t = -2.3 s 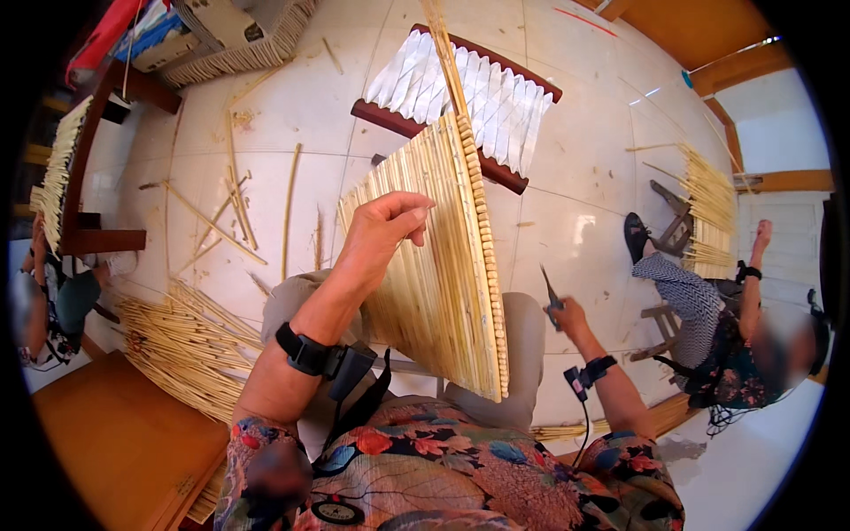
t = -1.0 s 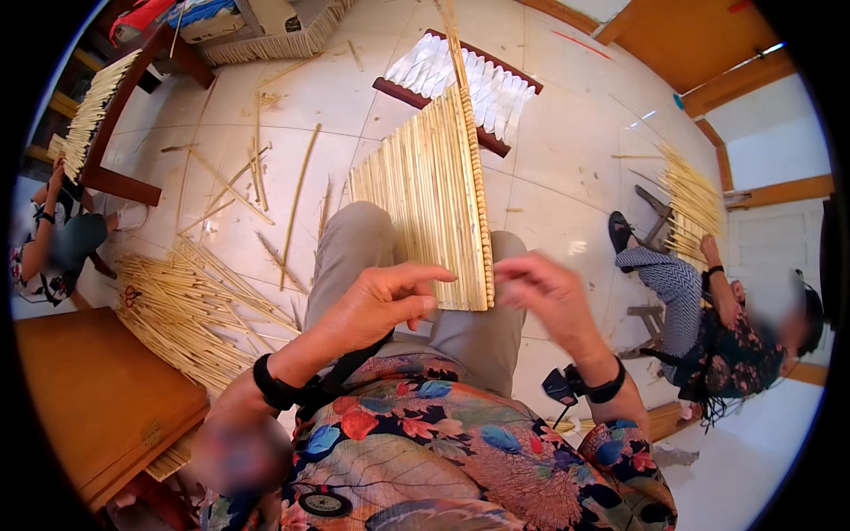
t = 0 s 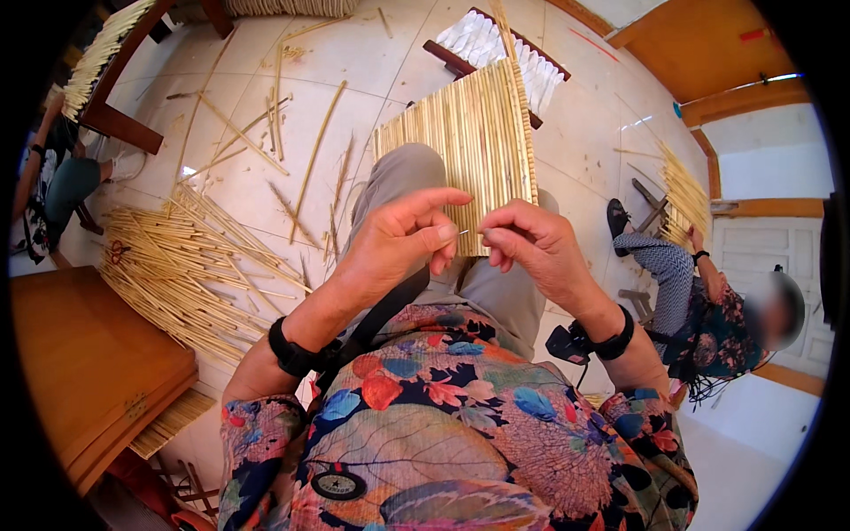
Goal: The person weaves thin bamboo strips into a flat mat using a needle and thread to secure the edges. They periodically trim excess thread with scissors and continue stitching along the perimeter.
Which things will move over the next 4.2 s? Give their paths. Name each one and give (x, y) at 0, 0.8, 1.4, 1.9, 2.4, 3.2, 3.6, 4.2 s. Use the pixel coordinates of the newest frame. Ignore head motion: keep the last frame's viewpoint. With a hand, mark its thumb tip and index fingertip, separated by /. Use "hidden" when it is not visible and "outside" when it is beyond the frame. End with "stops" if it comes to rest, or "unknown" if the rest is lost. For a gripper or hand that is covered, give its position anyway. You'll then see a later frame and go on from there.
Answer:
metal sewing needle: (469, 231) (462, 241) (431, 263) (419, 252) (431, 260) (486, 211) (474, 207) (518, 203)
left hand: (448, 227)/(467, 199) (449, 248)/(463, 226) (426, 269)/(426, 267) (400, 260)/(406, 272) (421, 264)/(426, 273) (325, 436)/(330, 437) (341, 395)/(344, 395) (294, 399)/(283, 400)
right hand: (489, 233)/(480, 232) (471, 240)/(471, 237) (446, 268)/(442, 261) (445, 251)/(436, 239) (444, 258)/(438, 250) (492, 211)/(494, 209) (477, 207)/(480, 205) (522, 202)/(525, 201)

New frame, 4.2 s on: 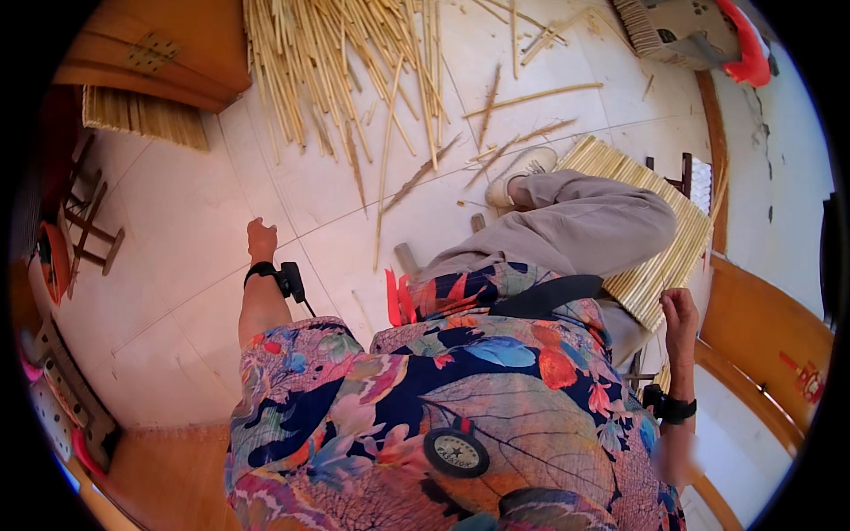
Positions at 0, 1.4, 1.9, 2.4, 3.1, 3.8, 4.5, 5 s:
metal sewing needle: (661, 296) (659, 320) (660, 315) (663, 276) (651, 281) (643, 282) (635, 289) (629, 301)
long thin bamboo strip: (386, 157) (384, 115) (389, 121) (282, 174) (202, 242) (285, 307) (294, 184) (369, 64)
left hand: (274, 228)/(260, 219) (365, 188)/(364, 188) (389, 194)/(377, 189) (276, 247)/(272, 243) (211, 280)/(212, 280) (267, 309)/(267, 307) (269, 204)/(270, 195) (326, 118)/(330, 115)
right hand: (665, 298)/(666, 300) (662, 320)/(663, 319) (665, 321)/(666, 318) (665, 277)/(666, 271) (654, 285)/(655, 281) (650, 284)/(652, 282) (640, 291)/(642, 288) (636, 301)/(635, 301)

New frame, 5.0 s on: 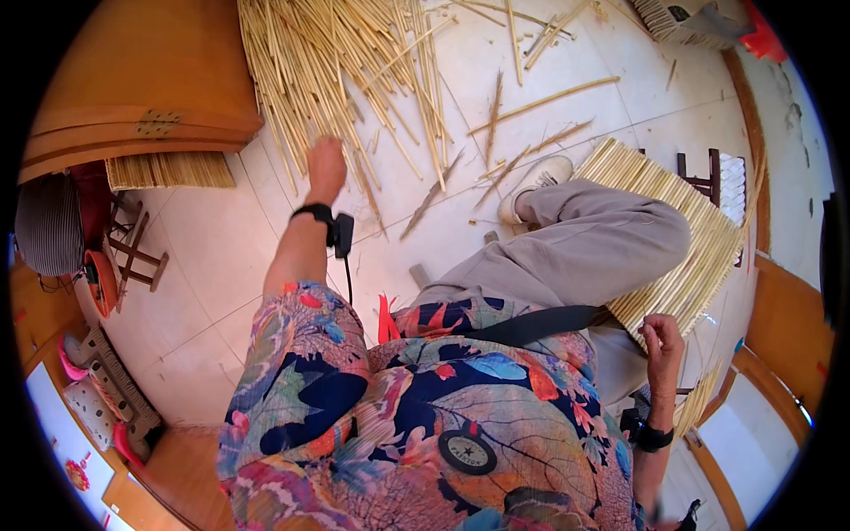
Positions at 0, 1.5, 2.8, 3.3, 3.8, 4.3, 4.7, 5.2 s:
metal sewing needle: (641, 327) (672, 340) (641, 378) (615, 378) (625, 361) hidden hidden hidden
long thin bamboo strip: (361, 96) (403, 48) stops
white thread: hidden (462, 183) (613, 287) (611, 289) (611, 290) (673, 347) (703, 362) (693, 319)
left hand: (334, 148)/(339, 144) (438, 167)/(447, 168) (623, 278)/(625, 271) (623, 282)/(626, 275) (623, 281)/(626, 277) (679, 339)/(689, 327) (711, 356)/(719, 339) (688, 290)/(684, 284)
right hand: (649, 326)/(649, 326) (674, 347)/(676, 346) (635, 385)/(630, 382) (610, 386)/(612, 384) (620, 372)/(625, 369) (673, 393)/(680, 385) (715, 363)/(710, 354) (743, 340)/(739, 333)

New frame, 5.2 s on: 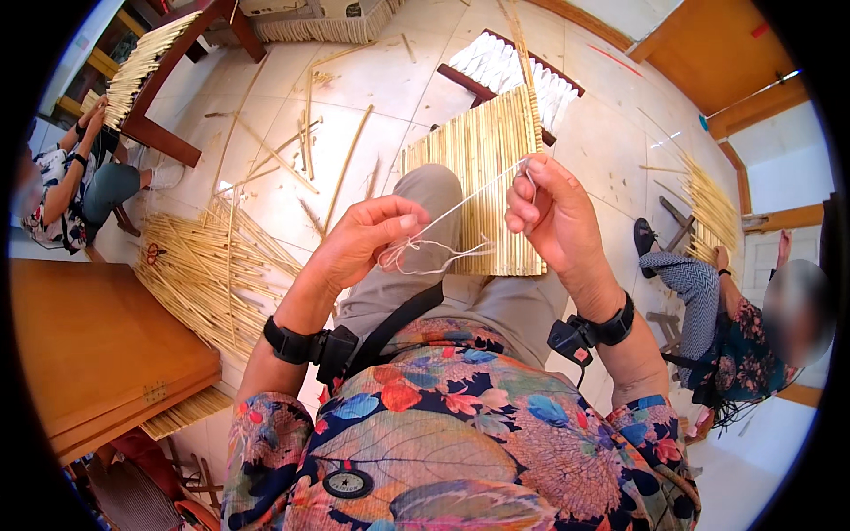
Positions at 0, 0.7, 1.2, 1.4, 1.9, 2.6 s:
white thread: (445, 232) (404, 260) (395, 263) (363, 267) (286, 298) (355, 268)
left hand: (414, 224)/(425, 218) (330, 240)/(334, 234) (319, 228)/(327, 218) (277, 212)/(286, 195) (75, 265)/(81, 220) (147, 261)/(149, 227)
right hand: (537, 165)/(524, 168) (623, 150)/(616, 151) (541, 166)/(535, 166) (474, 144)/(461, 137) (377, 107)/(353, 95) (450, 246)/(436, 240)

